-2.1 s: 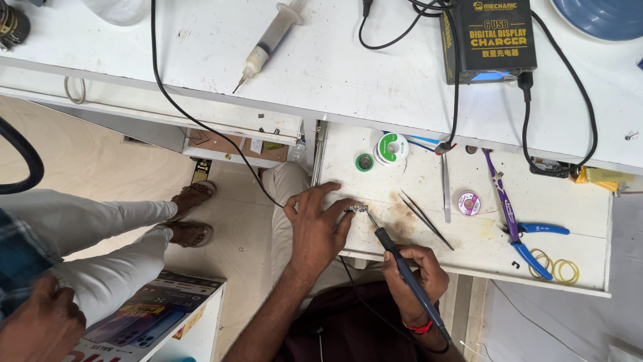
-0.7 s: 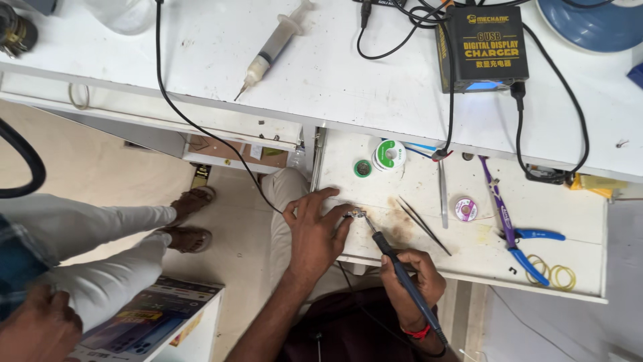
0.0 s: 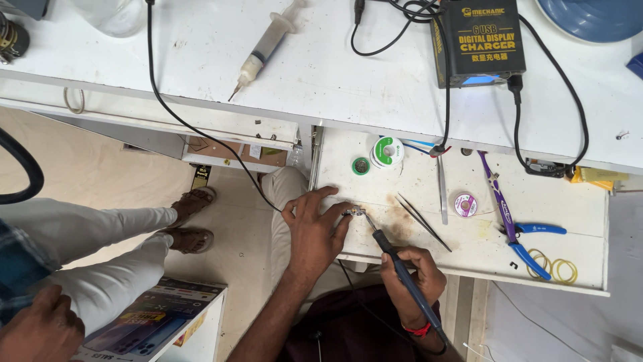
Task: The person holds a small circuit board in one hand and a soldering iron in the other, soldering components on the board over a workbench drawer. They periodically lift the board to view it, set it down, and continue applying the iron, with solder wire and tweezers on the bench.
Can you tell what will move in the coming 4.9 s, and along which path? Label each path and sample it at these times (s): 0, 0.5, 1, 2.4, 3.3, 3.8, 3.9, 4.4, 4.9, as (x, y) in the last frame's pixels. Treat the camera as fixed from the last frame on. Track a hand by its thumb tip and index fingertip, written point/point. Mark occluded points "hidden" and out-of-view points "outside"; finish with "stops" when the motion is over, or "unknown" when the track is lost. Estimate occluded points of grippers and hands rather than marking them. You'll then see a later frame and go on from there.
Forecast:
small black circuit board: (355, 211) (359, 219) (391, 282) (404, 292) (409, 291) (396, 254) (386, 237) (355, 209) (372, 234)
dark blue soldering iron: (404, 276) (416, 273) (412, 273) (413, 272) (415, 273) (420, 267) (424, 260) (416, 252) (415, 253)
left hand: (348, 221)/(349, 208) (355, 229)/(352, 214) (383, 287)/(360, 283) (389, 301)/(361, 328) (392, 298)/(364, 320) (384, 262)/(368, 259) (378, 245)/(365, 237) (343, 217)/(344, 220) (356, 236)/(358, 242)
right hand: (387, 255)/(400, 253) (400, 252)/(411, 254) (396, 252)/(408, 252) (397, 251)/(410, 253) (401, 252)/(412, 256) (405, 251)/(419, 247) (406, 242)/(422, 239) (396, 233)/(411, 229) (397, 236)/(412, 232)

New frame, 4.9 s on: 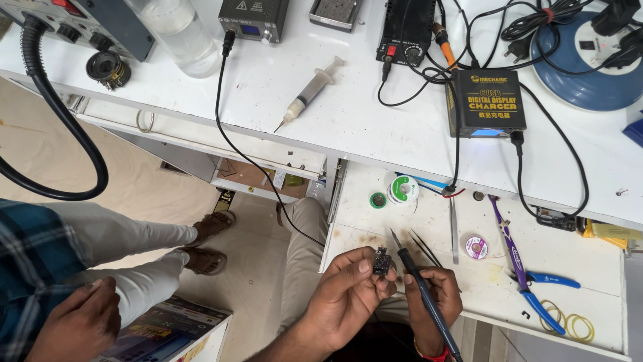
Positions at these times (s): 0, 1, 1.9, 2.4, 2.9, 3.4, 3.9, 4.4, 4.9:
small black circuit board: (382, 262) (381, 262) (379, 245) (392, 251) (396, 253) (397, 257) stops
dark blue soldering iron: (424, 292) (426, 294) (420, 301) (424, 295) (427, 295) (432, 298) (431, 299) (432, 304) (451, 300)
left hand: (367, 263)/(368, 270) (365, 265)/(372, 263) (367, 254)/(379, 245) (379, 262)/(390, 250) (382, 265)/(393, 253) (385, 267)/(397, 256) stops
right hand: (408, 273)/(422, 271) (409, 272)/(422, 271) (404, 307)/(406, 282) (388, 266)/(414, 272) (392, 269)/(419, 274) (397, 271)/(422, 277) (397, 273)/(425, 281) (397, 277)/(427, 283) (417, 275)/(447, 279)

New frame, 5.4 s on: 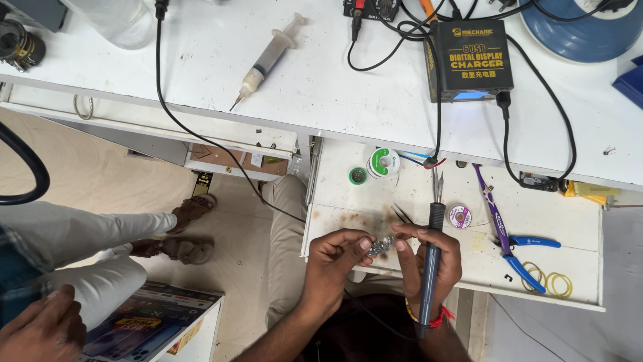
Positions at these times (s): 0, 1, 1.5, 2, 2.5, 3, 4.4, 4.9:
small black circuit board: (380, 246) (356, 231) (353, 235) (353, 237) (353, 238) (355, 218) stops
dark blue soldering iron: (432, 257) (433, 262) (434, 262) (434, 260) (435, 260) (445, 243) (442, 241) (462, 249)
left hand: (365, 241)/(372, 238) (363, 248)/(348, 218) (364, 253)/(351, 221) (343, 258)/(354, 221) (347, 246)/(347, 223) (350, 228)/(347, 214) (343, 226)/(344, 211) (344, 227)/(345, 212)
right hand: (400, 240)/(422, 233) (411, 244)/(423, 238) (412, 244)/(424, 238) (412, 243)/(425, 238) (417, 247)/(427, 236) (427, 227)/(441, 217) (422, 225)/(429, 214) (453, 241)/(448, 231)

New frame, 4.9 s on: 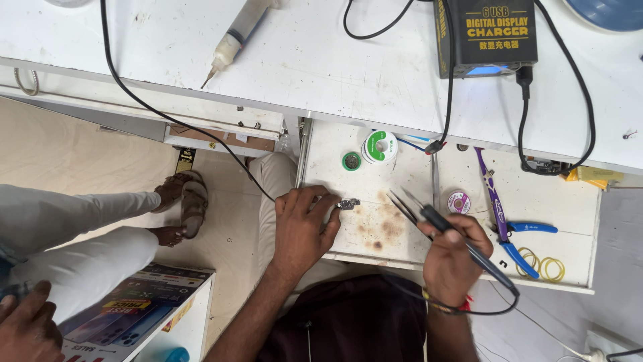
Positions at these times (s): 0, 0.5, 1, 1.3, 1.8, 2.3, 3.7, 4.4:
small black circuit board: (349, 203) (349, 203) (349, 202) (347, 203) (369, 231) (397, 297) (397, 272) (391, 266)
dark blue soldering iron: (460, 239) (452, 253) (430, 260) (411, 262) (430, 263) (428, 263) (475, 320) (480, 319)
left hand: (336, 214)/(337, 199) (339, 216)/(338, 201) (340, 215)/(339, 201) (340, 216)/(337, 202) (356, 239)/(347, 222) (386, 304)/(372, 283) (391, 285)/(371, 266) (384, 279)/(367, 259)
right hand: (452, 231)/(447, 219) (462, 248)/(443, 249) (405, 243)/(412, 234) (390, 246)/(404, 234) (408, 243)/(417, 234) (407, 244)/(415, 234) (475, 320)/(479, 302) (491, 324)/(475, 310)

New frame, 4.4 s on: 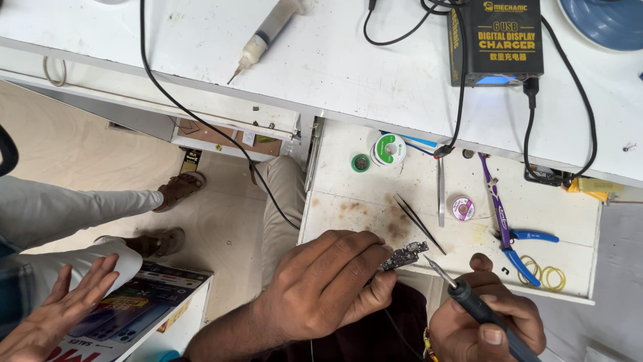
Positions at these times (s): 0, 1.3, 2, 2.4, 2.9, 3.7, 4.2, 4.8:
dark blue soldering iron: (485, 317) (476, 322) (474, 319) (474, 318) (477, 320) (473, 317) (471, 318) (474, 323)
right hand: (496, 321)/(481, 309) (485, 322)/(488, 305) (482, 321)/(483, 306) (481, 319)/(484, 304) (485, 322)/(488, 309) (481, 318)/(481, 306) (474, 318)/(477, 304) (479, 322)/(482, 307)

